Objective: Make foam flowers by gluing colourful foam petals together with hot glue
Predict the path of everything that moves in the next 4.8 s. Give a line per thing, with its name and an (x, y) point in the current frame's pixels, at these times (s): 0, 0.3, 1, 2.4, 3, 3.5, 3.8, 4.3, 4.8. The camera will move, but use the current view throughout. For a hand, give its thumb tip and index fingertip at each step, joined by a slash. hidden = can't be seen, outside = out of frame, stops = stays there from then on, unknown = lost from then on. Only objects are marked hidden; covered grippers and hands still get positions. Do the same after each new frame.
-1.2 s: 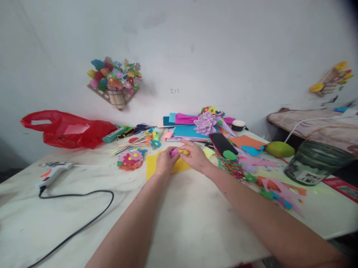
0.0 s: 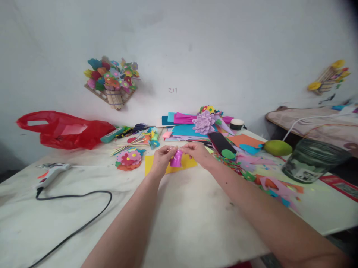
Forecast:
left hand: (178, 148)/(176, 152) (178, 149)/(175, 154) (178, 147)/(175, 152) (177, 147)/(175, 152) (177, 147)/(176, 152) (177, 147)/(175, 153) (178, 148)/(176, 153) (174, 145)/(172, 148) (185, 150)/(177, 144)
right hand: (180, 149)/(182, 152) (181, 148)/(184, 152) (183, 147)/(184, 152) (183, 148)/(185, 152) (182, 149)/(183, 152) (182, 148)/(183, 152) (182, 149)/(184, 153) (183, 146)/(184, 150) (189, 141)/(189, 146)

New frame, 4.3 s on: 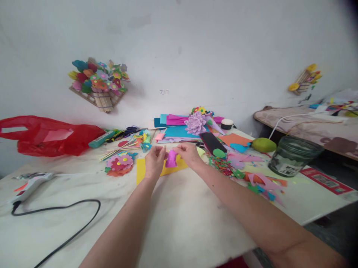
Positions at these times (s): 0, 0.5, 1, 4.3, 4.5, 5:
small magenta paper bow: (172, 159) (172, 156) (177, 152) (163, 133) stops
small yellow paper bow: hidden (190, 158) (191, 154) (168, 135) stops
small green foam flower: hidden (185, 150) (185, 150) (144, 138) hidden hidden
left hand: (166, 147)/(164, 150) (177, 152)/(169, 146) (182, 153)/(177, 152) (143, 143)/(147, 145) (144, 147)/(145, 149) (167, 176)/(167, 167)
right hand: (175, 148)/(176, 152) (181, 143)/(181, 147) (189, 159)/(194, 147) (169, 137)/(170, 139) (165, 147)/(167, 149) (176, 172)/(172, 168)

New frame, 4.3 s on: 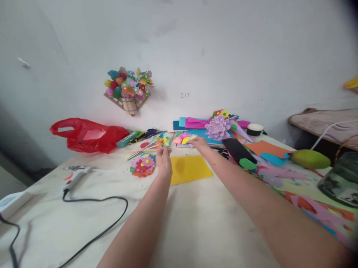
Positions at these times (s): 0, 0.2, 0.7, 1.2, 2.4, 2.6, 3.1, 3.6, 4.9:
left hand: (165, 147)/(168, 149) (167, 151)/(166, 153) (189, 183)/(188, 172) (186, 179)/(186, 176) (184, 179)/(182, 178) (184, 178)/(182, 178) (182, 177)/(181, 179) (181, 177)/(179, 178) (180, 176)/(176, 179)
right hand: (189, 141)/(190, 143) (186, 152)/(187, 154) (198, 180)/(193, 175) (195, 175)/(193, 176) (189, 177)/(191, 177) (189, 177)/(191, 176) (189, 175)/(191, 177) (188, 176)/(193, 175) (196, 174)/(201, 174)

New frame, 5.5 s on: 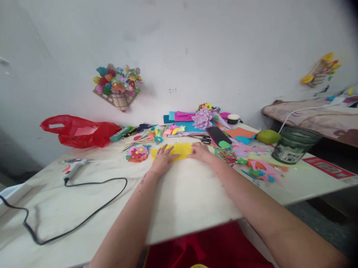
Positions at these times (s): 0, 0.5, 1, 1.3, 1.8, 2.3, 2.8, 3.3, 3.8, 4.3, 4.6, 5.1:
large yellow sheet: (173, 152) (173, 152) (173, 152) (173, 152) (173, 151) (173, 152) (173, 152) (170, 146) (170, 140) (173, 144) (174, 146) (174, 150)
left hand: (169, 159)/(178, 156) (171, 161)/(182, 159) (172, 161)/(182, 159) (170, 162)/(182, 159) (171, 162)/(182, 159) (171, 163)/(181, 159) (169, 160)/(169, 161) (162, 150)/(161, 152) (159, 147)/(158, 150) (161, 149)/(161, 152) (166, 151)/(165, 153) (171, 157)/(171, 156)
right hand: (188, 156)/(193, 155) (190, 155)/(193, 151) (194, 151)/(194, 152) (194, 154)/(195, 154) (193, 155)/(195, 146) unknown

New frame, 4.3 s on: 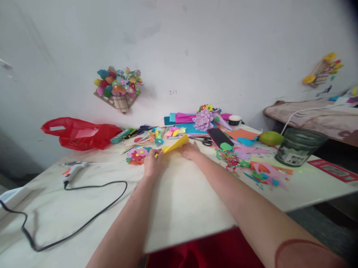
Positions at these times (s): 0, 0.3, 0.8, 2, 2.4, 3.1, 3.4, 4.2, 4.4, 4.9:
large yellow sheet: (173, 146) (175, 148) (175, 152) stops
left hand: (162, 151)/(161, 154) (166, 153)/(166, 156) (172, 159)/(172, 159) (165, 165)/(163, 165) (166, 165)/(163, 165) (166, 164)/(164, 165) (165, 164)/(163, 165) (160, 164)/(157, 156) (158, 159)/(154, 152) (169, 159)/(164, 152)
right hand: (177, 148)/(179, 143) (196, 151)/(200, 146) (186, 150)/(185, 149) (176, 163)/(176, 162) (173, 163)/(174, 162) (171, 163)/(174, 162) (170, 162)/(174, 162) (170, 162)/(175, 150) stops

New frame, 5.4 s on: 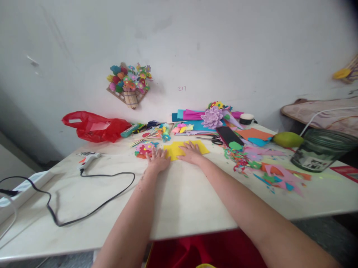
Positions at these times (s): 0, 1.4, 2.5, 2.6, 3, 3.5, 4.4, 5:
left hand: (170, 156)/(166, 150) (174, 155)/(168, 148) (179, 155)/(175, 149) stops

